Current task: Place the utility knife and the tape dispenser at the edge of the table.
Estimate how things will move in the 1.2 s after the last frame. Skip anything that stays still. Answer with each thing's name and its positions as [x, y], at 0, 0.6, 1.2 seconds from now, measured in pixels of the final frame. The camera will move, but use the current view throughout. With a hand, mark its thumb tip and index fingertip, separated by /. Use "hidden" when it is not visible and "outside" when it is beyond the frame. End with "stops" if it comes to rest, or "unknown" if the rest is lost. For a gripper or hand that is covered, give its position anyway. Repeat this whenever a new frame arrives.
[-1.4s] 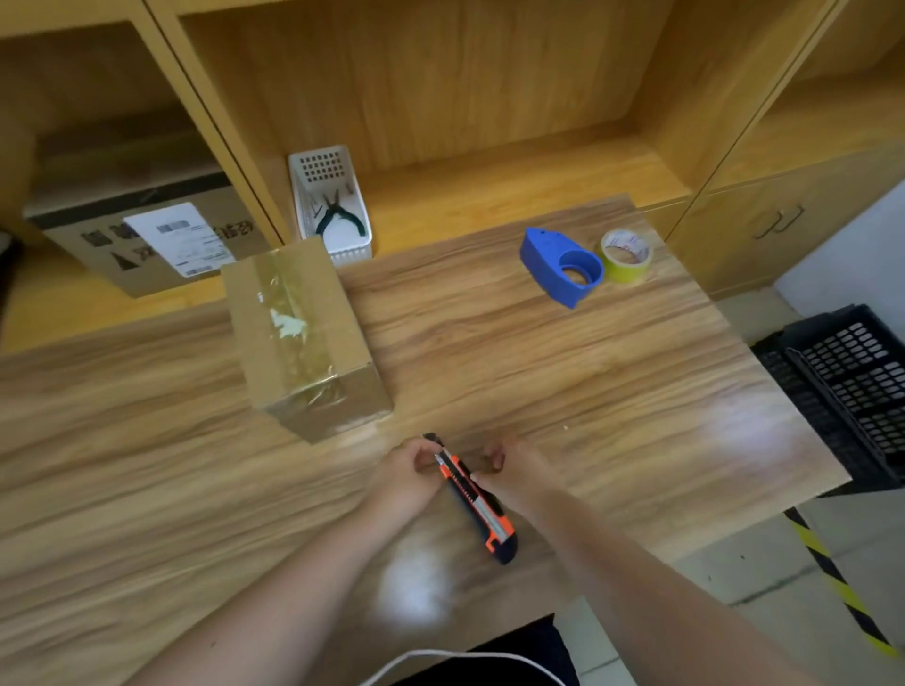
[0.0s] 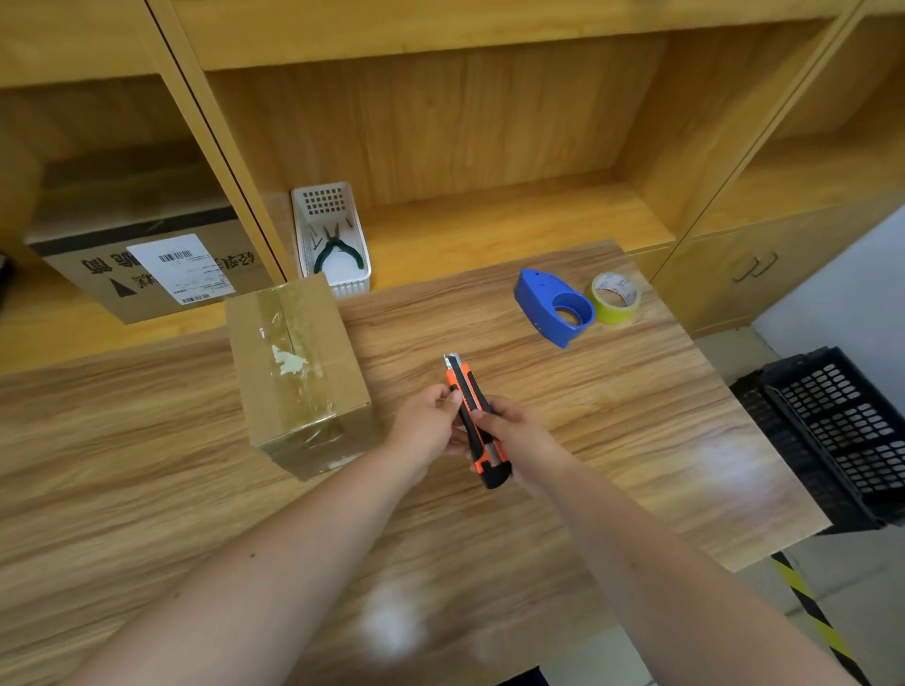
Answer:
orange and black utility knife: [475, 421] [509, 318] [507, 325]
left hand: [456, 392]/[469, 400] [488, 307]/[496, 314] [496, 311]/[493, 311]
right hand: [472, 415]/[461, 411] [508, 351]/[524, 332] [503, 349]/[518, 340]

